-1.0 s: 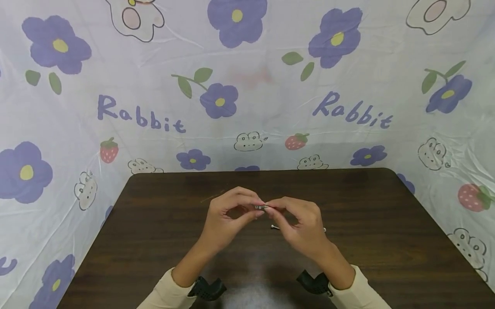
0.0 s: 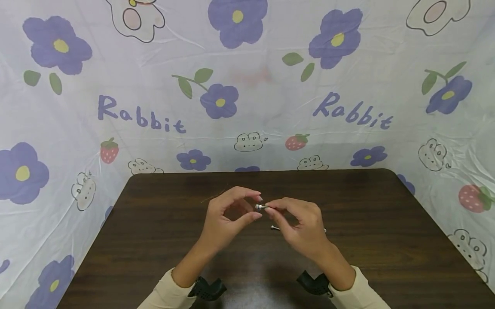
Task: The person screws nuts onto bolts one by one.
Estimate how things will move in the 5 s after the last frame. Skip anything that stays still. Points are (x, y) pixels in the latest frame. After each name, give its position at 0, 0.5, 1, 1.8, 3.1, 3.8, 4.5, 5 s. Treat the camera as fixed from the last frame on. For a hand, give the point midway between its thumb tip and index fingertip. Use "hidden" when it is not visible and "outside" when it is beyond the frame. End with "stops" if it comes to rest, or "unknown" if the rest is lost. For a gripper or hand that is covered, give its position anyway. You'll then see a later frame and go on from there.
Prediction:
silver bolt: (263, 207) (263, 208) (262, 208) (264, 206) (239, 235) (235, 239) stops
silver hex nut: (260, 207) (260, 208) (259, 208) (260, 205) (237, 234) (233, 238) (233, 238) hidden
left hand: (262, 200) (263, 204) (256, 198) (262, 201) (242, 227) (239, 231) (243, 221) (264, 219)
right hand: (269, 205) (269, 205) (268, 205) (268, 204) (247, 228) (243, 232) (258, 224) (284, 219)

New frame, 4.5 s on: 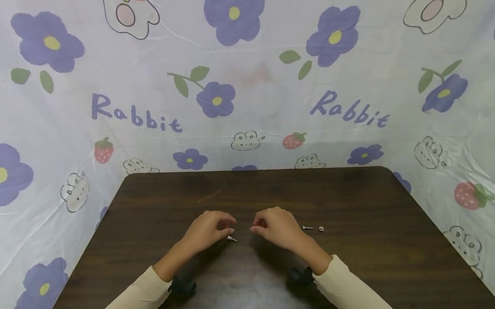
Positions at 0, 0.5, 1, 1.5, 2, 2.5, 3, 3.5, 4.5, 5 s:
silver bolt: (273, 227) (273, 227) (273, 227) (273, 225) (273, 226) (271, 227) (266, 226) (267, 206) (263, 199) (258, 189)
silver hex nut: (287, 229) (287, 229) (287, 229) (287, 228) (286, 228) (285, 227) (282, 220) (277, 208) (269, 201) (267, 193)
left hand: (240, 221) (261, 219) (272, 217) (273, 221) (272, 222) (270, 220) (268, 218) (268, 202) (263, 196) (259, 190)
right hand: (256, 224) (282, 218) (289, 219) (286, 223) (286, 225) (285, 221) (281, 215) (277, 206) (267, 198) (267, 190)

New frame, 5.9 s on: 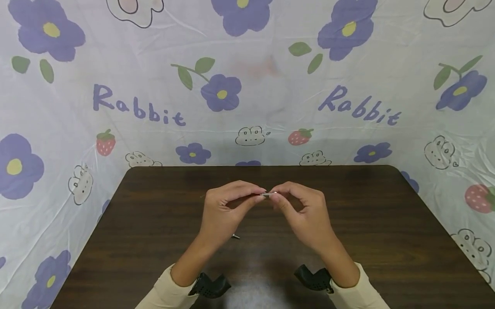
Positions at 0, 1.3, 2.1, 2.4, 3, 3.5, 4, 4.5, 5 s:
right hand: (272, 193) (273, 194) (277, 189) (272, 192) (281, 199) (272, 194) (277, 200) (275, 191) (274, 194)

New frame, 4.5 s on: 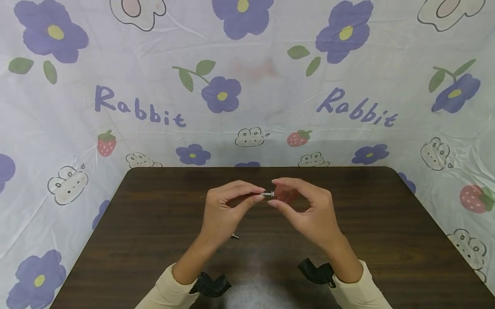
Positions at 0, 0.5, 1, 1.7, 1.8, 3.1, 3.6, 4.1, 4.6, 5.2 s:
right hand: (274, 190) (273, 193) (273, 188) (276, 197) (278, 199) (274, 194) (276, 190) (275, 198) (275, 194) (281, 198)

